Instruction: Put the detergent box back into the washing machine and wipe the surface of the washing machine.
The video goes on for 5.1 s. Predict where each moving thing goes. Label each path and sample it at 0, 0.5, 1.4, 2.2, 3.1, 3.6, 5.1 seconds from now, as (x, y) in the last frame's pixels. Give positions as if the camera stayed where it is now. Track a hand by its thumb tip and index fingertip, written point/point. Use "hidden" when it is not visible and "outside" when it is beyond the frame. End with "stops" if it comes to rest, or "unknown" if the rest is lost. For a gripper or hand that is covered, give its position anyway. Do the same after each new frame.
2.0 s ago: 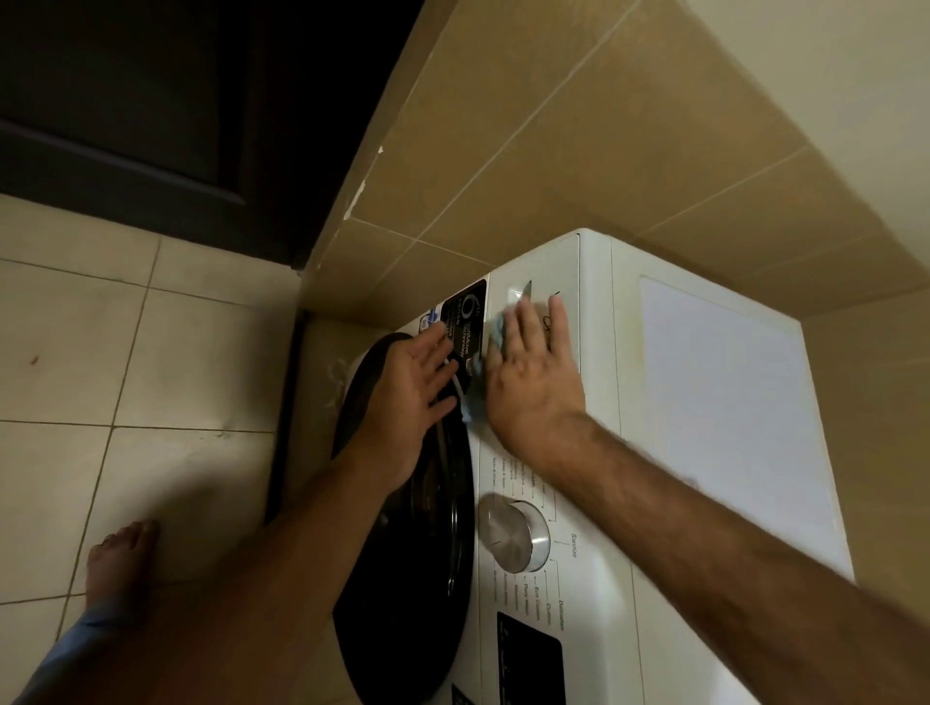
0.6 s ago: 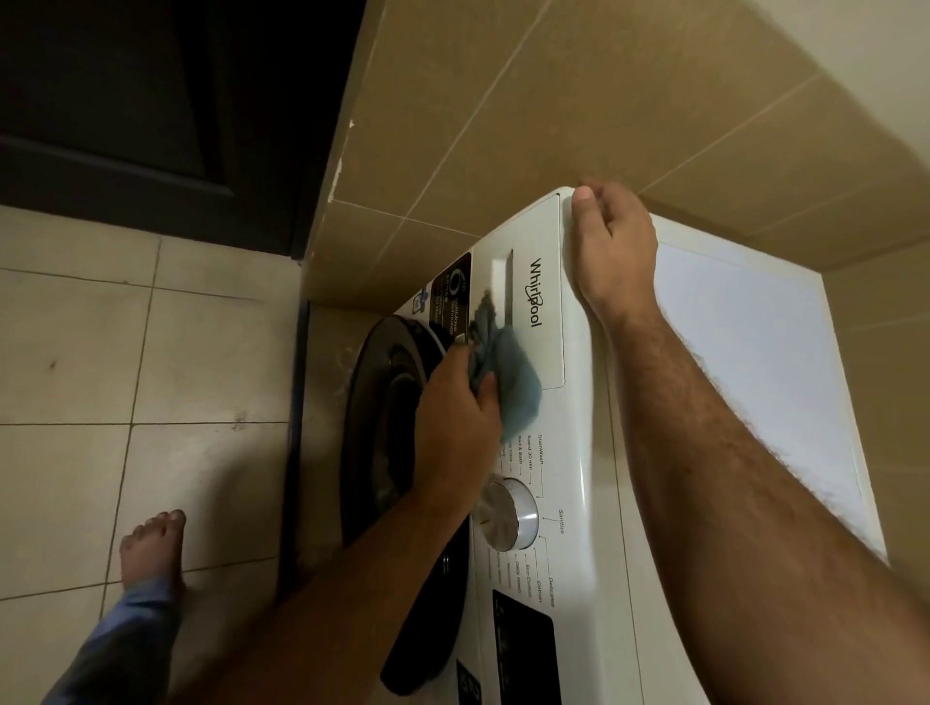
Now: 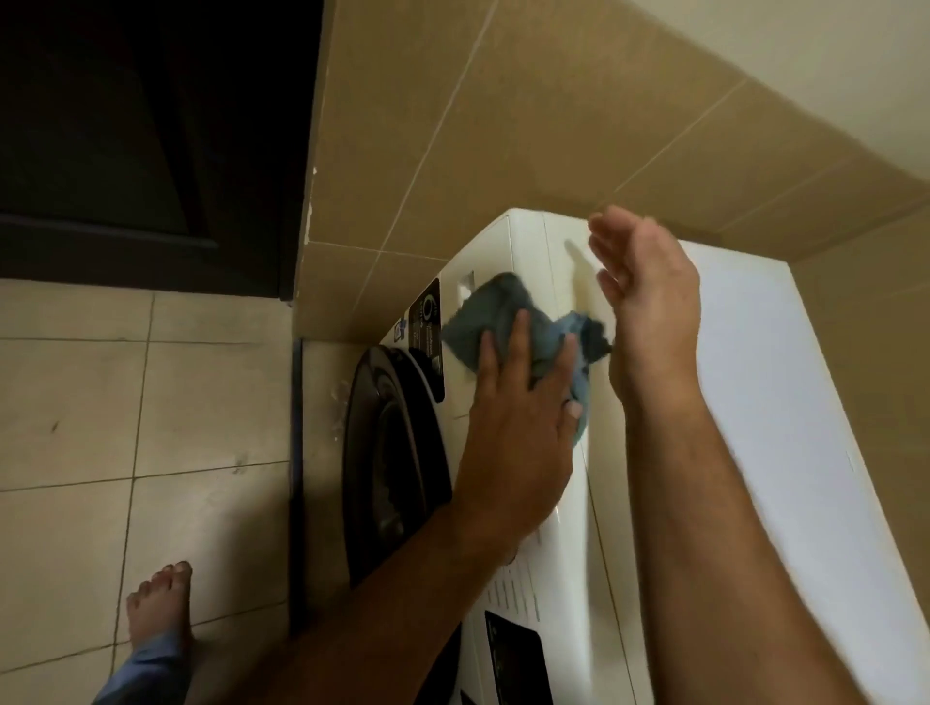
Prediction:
blue cleaning cloth: (526, 334) (555, 243) (489, 382) (499, 461) (546, 514) (535, 424) (584, 475)
left hand: (576, 395)/(559, 321) (449, 251)/(445, 228) (396, 422)/(414, 406) (410, 497)/(427, 484) (478, 565)/(485, 550) (493, 451)/(526, 424) (343, 651)/(326, 614)
right hand: (640, 230)/(596, 221) (507, 249)/(505, 210) (482, 449)/(493, 396) (440, 550)/(447, 530) (474, 590)/(477, 554) (501, 426)/(511, 371) (559, 544)/(589, 494)

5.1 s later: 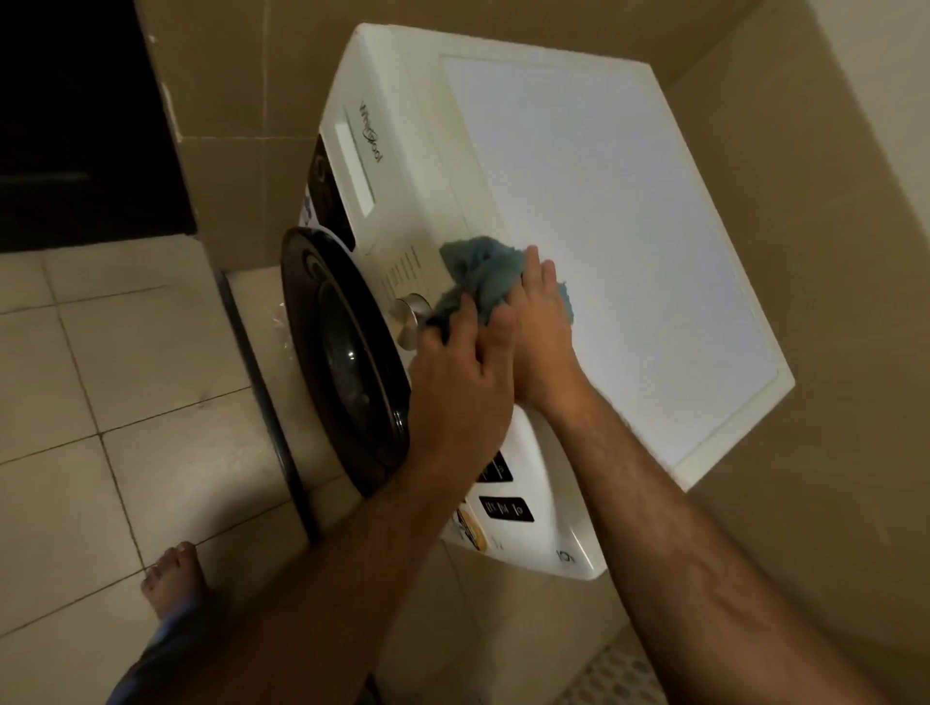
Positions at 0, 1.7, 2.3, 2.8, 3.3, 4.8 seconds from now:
blue cleaning cloth: (491, 276) (488, 419) (503, 282) (692, 75) outside hidden
left hand: (338, 484)/(315, 465) (513, 418)/(532, 427) (469, 297)/(476, 204) (698, 55)/(711, 82) outside unknown
right hand: (462, 304)/(486, 273) (487, 459)/(498, 391) (517, 391)/(544, 313) (765, 15)/(709, 27) outside unknown

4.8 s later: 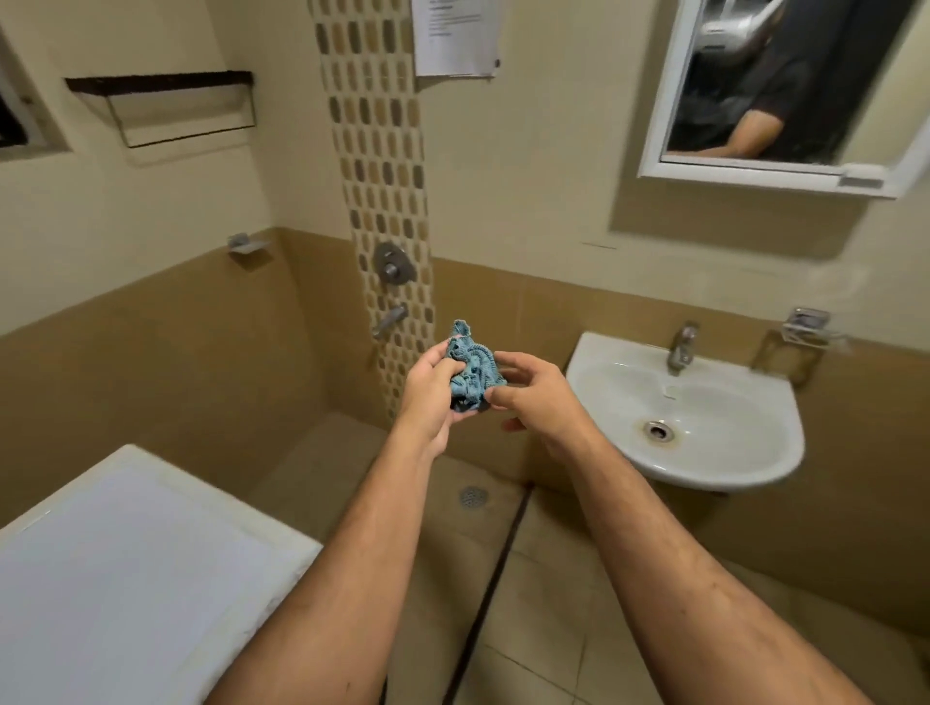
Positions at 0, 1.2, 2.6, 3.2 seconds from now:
blue cleaning cloth: (471, 372) (794, 334) (810, 323) (813, 319)
left hand: (461, 369)/(466, 343) (775, 332)/(780, 312) (794, 323)/(797, 314) (791, 325)/(785, 304)
right hand: (487, 393)/(482, 353) (778, 347)/(806, 332) (832, 323)/(822, 309) (844, 319)/(830, 302)

